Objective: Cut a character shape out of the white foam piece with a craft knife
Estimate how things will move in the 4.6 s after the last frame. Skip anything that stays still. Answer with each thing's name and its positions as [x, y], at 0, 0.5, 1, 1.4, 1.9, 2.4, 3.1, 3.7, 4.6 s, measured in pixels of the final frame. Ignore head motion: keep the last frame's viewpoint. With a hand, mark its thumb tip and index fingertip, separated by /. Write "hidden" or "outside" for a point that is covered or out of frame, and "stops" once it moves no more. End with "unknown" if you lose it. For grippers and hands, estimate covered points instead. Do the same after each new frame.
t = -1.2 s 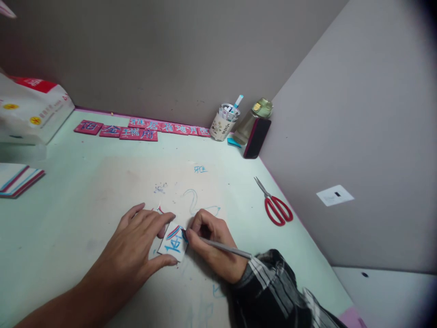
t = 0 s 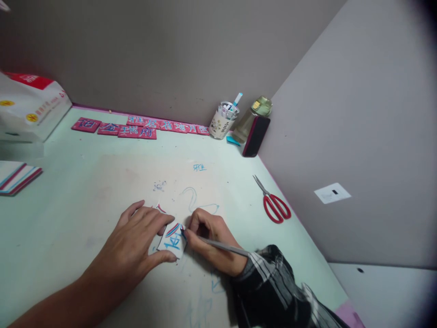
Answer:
silver craft knife: [216, 244] [217, 243] [218, 246] [219, 247] [221, 250] [224, 251] [225, 243] [224, 251] [225, 252]
white layered foam piece with blue character: [173, 239] [173, 239] [173, 240] [173, 240] [173, 241] [173, 241] [186, 244] stops
left hand: [177, 249]/[173, 225] [177, 251]/[172, 226] [177, 250]/[173, 226] [177, 251]/[172, 226] [178, 252]/[173, 226] [176, 254]/[170, 227] [175, 253]/[168, 248] [179, 255]/[180, 231] [179, 256]/[180, 232]
right hand: [183, 234]/[196, 237] [186, 238]/[198, 239] [190, 242]/[199, 241] [192, 243]/[202, 245] [196, 246]/[206, 249] [196, 246]/[207, 250] [197, 236]/[207, 239] [194, 234]/[203, 241] [196, 236]/[206, 242]

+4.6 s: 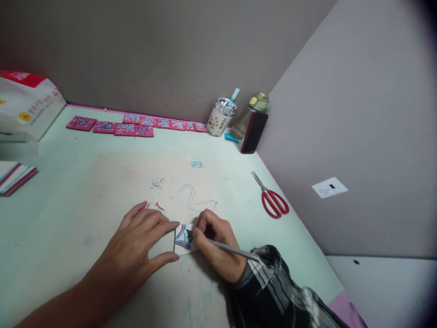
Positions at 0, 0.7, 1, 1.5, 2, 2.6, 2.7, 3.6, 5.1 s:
silver craft knife: [223, 247] [221, 252] [220, 253] [220, 257] [220, 259] [219, 261] [219, 261] [212, 281] [214, 265]
left hand: [178, 252]/[179, 228] [179, 251]/[179, 229] [179, 249]/[178, 229] [178, 251]/[178, 229] [178, 249]/[179, 228] [178, 249]/[177, 229] [178, 249]/[177, 229] [172, 246]/[181, 222] [162, 234]/[162, 244]
right hand: [194, 232]/[204, 238] [190, 233]/[201, 240] [189, 235]/[200, 241] [190, 238]/[200, 244] [189, 239]/[199, 247] [188, 242]/[196, 251] [188, 242]/[196, 251] [189, 246]/[190, 259] [186, 245]/[196, 252]

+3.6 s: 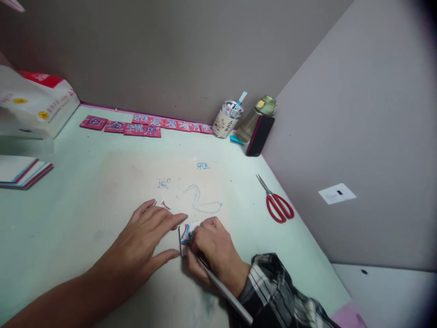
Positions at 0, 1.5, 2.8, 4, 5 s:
silver craft knife: [217, 282] [219, 265] [226, 250] [219, 256] [221, 252]
white layered foam piece with blue character: [189, 237] [189, 238] [181, 242] stops
left hand: [177, 245]/[186, 222] [168, 233]/[168, 243] [171, 251]/[181, 226] [175, 250]/[181, 230] [176, 251]/[182, 229]
right hand: [195, 246]/[196, 259] [192, 245]/[202, 252] [193, 240]/[203, 242] [191, 238]/[198, 242] [192, 243]/[202, 243]

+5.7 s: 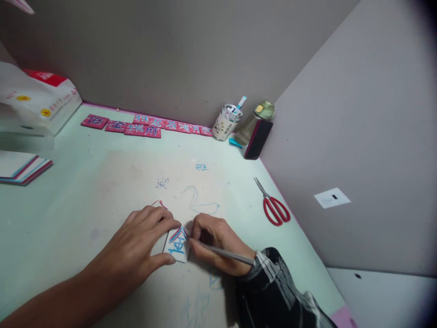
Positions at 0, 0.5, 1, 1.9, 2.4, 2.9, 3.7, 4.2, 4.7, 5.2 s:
silver craft knife: [220, 251] [222, 251] [221, 246] [218, 255] [216, 261] [217, 261] [217, 261] [215, 262] [208, 289] [205, 288]
white layered foam piece with blue character: [177, 244] [177, 245] [181, 243] [182, 237] stops
left hand: [171, 252]/[179, 230] [170, 252]/[180, 230] [173, 249]/[180, 223] [171, 247]/[177, 228] [173, 247]/[178, 230] [174, 247]/[176, 232] [177, 245]/[177, 231] [174, 248]/[175, 234] [175, 248]/[175, 234] [171, 241]/[180, 239]
right hand: [189, 245]/[199, 245] [190, 245]/[201, 246] [190, 239]/[200, 242] [188, 237]/[199, 246] [187, 238]/[197, 248] [186, 241]/[196, 251] [188, 239]/[196, 248] [185, 242]/[194, 251] [187, 247]/[185, 263] [185, 246]/[183, 264]

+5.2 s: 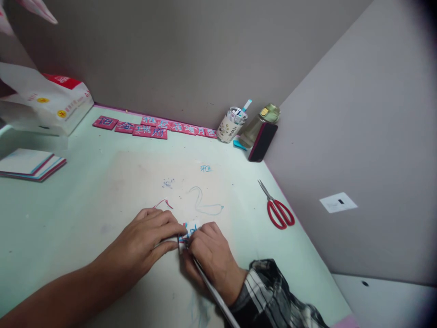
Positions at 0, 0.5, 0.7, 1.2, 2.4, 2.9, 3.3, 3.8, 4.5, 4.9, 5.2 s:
silver craft knife: [210, 287] [231, 249] [226, 249] [232, 240] [229, 248] [226, 249] [226, 248] [223, 251] [222, 255] [225, 251] [225, 249]
white layered foam piece with blue character: [188, 235] [189, 236] [188, 238] [191, 237] [181, 243] [184, 242] stops
left hand: [177, 240]/[185, 239] [180, 231]/[179, 241] [179, 233]/[178, 243] [173, 233]/[176, 219] [176, 252]/[180, 232] [176, 249]/[180, 231] [178, 250]/[180, 231] stops
right hand: [190, 245]/[189, 263] [201, 228]/[209, 238] [197, 229]/[206, 239] [202, 221]/[211, 230] [199, 232]/[209, 240] [198, 230]/[207, 240] [198, 229]/[207, 240] [195, 230]/[204, 239] [194, 234]/[202, 243] [197, 231]/[206, 240] [197, 230]/[207, 239]

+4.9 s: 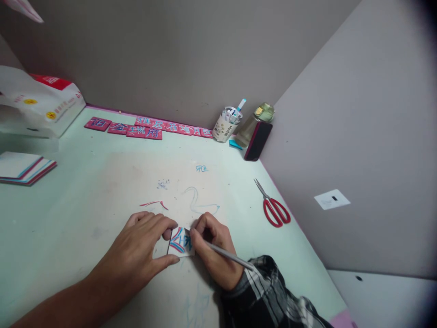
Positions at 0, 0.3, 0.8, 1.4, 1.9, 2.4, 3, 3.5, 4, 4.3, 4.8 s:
silver craft knife: [220, 251] [220, 249] [216, 251] [220, 253] [217, 253] [218, 247] [207, 273] [213, 253] [211, 256] [223, 243] [207, 240]
left hand: [174, 253]/[175, 233] [175, 254]/[175, 233] [174, 255]/[175, 234] [175, 252]/[174, 235] [176, 253]/[175, 234] [174, 254]/[174, 234] [174, 251]/[170, 236] [175, 246]/[171, 233] [176, 225]/[178, 235] [178, 224]/[175, 236] [175, 228]/[177, 235]
right hand: [191, 231]/[201, 241] [192, 231]/[202, 240] [188, 232]/[197, 240] [191, 234]/[200, 242] [190, 232]/[198, 241] [189, 230]/[198, 240] [185, 238]/[185, 252] [185, 235]/[192, 243] [187, 238]/[192, 243] [193, 233]/[204, 237] [181, 256]/[185, 224]

